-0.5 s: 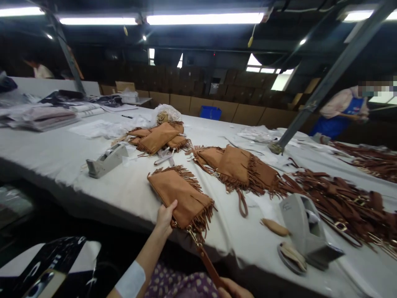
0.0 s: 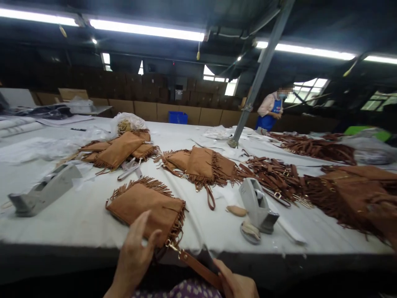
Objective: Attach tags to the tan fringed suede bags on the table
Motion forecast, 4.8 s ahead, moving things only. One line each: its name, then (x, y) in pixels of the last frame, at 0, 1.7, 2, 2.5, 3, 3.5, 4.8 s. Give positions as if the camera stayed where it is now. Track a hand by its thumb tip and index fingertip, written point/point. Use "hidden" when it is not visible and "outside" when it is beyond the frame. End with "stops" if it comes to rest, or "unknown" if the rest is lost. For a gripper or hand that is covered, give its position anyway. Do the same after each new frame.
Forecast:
tan fringed suede bag with wrist strap: (148, 211) (150, 210) (151, 209) (156, 204) (156, 205) (155, 204) (153, 213)
long translucent plastic sleeve: hidden hidden hidden hidden hidden (261, 210) (219, 225)
left hand: (159, 233)/(152, 214) (198, 204)/(195, 212) (198, 205)/(195, 213) (198, 208)/(196, 215) (199, 209)/(197, 215) (200, 208)/(200, 210) (206, 210)/(204, 213)

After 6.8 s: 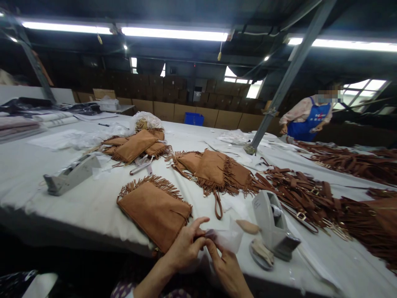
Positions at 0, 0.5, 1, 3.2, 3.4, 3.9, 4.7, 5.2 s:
tan fringed suede bag with wrist strap: (155, 212) (155, 213) (154, 210) (169, 217) (167, 211) stops
long translucent plastic sleeve: (225, 238) (215, 238) (203, 240) (134, 277) outside outside (119, 287) (138, 270)
left hand: (205, 240)/(211, 222) (201, 244)/(205, 228) (184, 249)/(188, 254) (142, 225)/(145, 218) (128, 255)/(131, 267) (128, 283)/(124, 294) (130, 268)/(132, 276) (143, 266)/(142, 274)
right hand: (207, 240)/(201, 241) (204, 240)/(202, 241) (188, 246)/(188, 247) (160, 263)/(160, 262) (133, 276)/(129, 278) (153, 254)/(145, 249) (153, 262)/(148, 248) (153, 251)/(148, 253)

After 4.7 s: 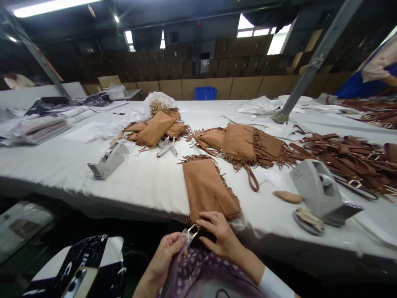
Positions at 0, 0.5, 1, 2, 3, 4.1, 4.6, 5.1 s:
long translucent plastic sleeve: (181, 252) (192, 239) (199, 238) (193, 249) (190, 232) (190, 234) (196, 238) (185, 250)
left hand: (187, 238)/(188, 243) (197, 236)/(195, 242) (201, 224)/(201, 232) (196, 235)/(197, 242) (193, 231)/(193, 237) (196, 230)/(195, 225) (195, 239)/(199, 229) (169, 262)/(170, 259)
right hand: (204, 232)/(198, 222) (202, 224)/(198, 225) (208, 224)/(201, 226) (197, 226)/(197, 236) (194, 222)/(193, 235) (194, 226)/(195, 236) (195, 222)/(197, 236) (197, 222)/(201, 236)

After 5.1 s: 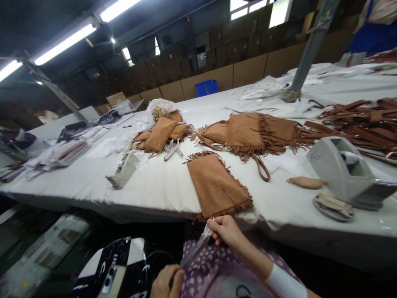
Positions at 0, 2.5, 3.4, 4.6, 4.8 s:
long translucent plastic sleeve: (197, 248) (210, 236) (210, 236) (205, 227) (204, 230)
left hand: (183, 259)/(185, 257) (208, 231)/(212, 238) (202, 236)/(201, 222) (199, 221)/(204, 229) (197, 227)/(204, 233)
right hand: (206, 219)/(211, 233) (365, 229)/(369, 239) (202, 225)/(213, 241) (224, 230)/(228, 234) (215, 237)/(216, 235)

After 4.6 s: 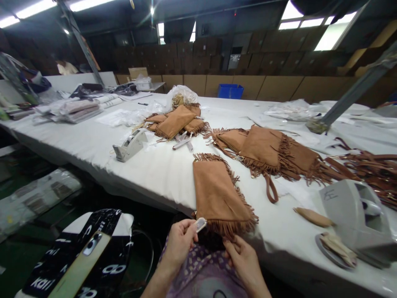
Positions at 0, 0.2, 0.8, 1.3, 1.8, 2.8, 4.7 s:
tan fringed suede bag with wrist strap: (221, 193) (220, 194) (221, 195) (223, 199) (221, 199) (232, 197) (217, 188)
long translucent plastic sleeve: (198, 226) (197, 229) (198, 238) (213, 259) (224, 250) stops
left hand: (200, 220)/(202, 228) (196, 225)/(200, 232) (200, 234)/(202, 240) (217, 249)/(215, 256) (207, 222)/(209, 226) (234, 236)/(238, 235) (220, 200)/(218, 201)
right hand: (221, 236)/(221, 240) (214, 241)/(211, 238) (207, 234)/(213, 220) (216, 234)/(212, 241) (233, 216)/(231, 205) (248, 232)/(238, 227) (331, 189)/(328, 194)

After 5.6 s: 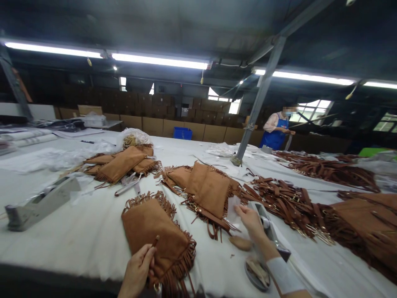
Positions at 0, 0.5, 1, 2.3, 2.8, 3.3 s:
tan fringed suede bag with wrist strap: (156, 236) (157, 236) (157, 236) (150, 227) (151, 227) (150, 230)
small translucent plastic sleeve: (233, 209) (238, 211) (238, 215) (168, 239) (164, 246) (156, 264)
left hand: (156, 247)/(154, 260) (156, 247)/(155, 259) (156, 248)/(155, 260) (156, 253)/(159, 263) (149, 263)/(150, 264) (141, 282)/(146, 279)
right hand: (236, 205)/(234, 209) (238, 208)/(240, 216) (240, 204)/(236, 208) (159, 234)/(159, 244) (151, 252)/(154, 248) (142, 269)/(147, 252)

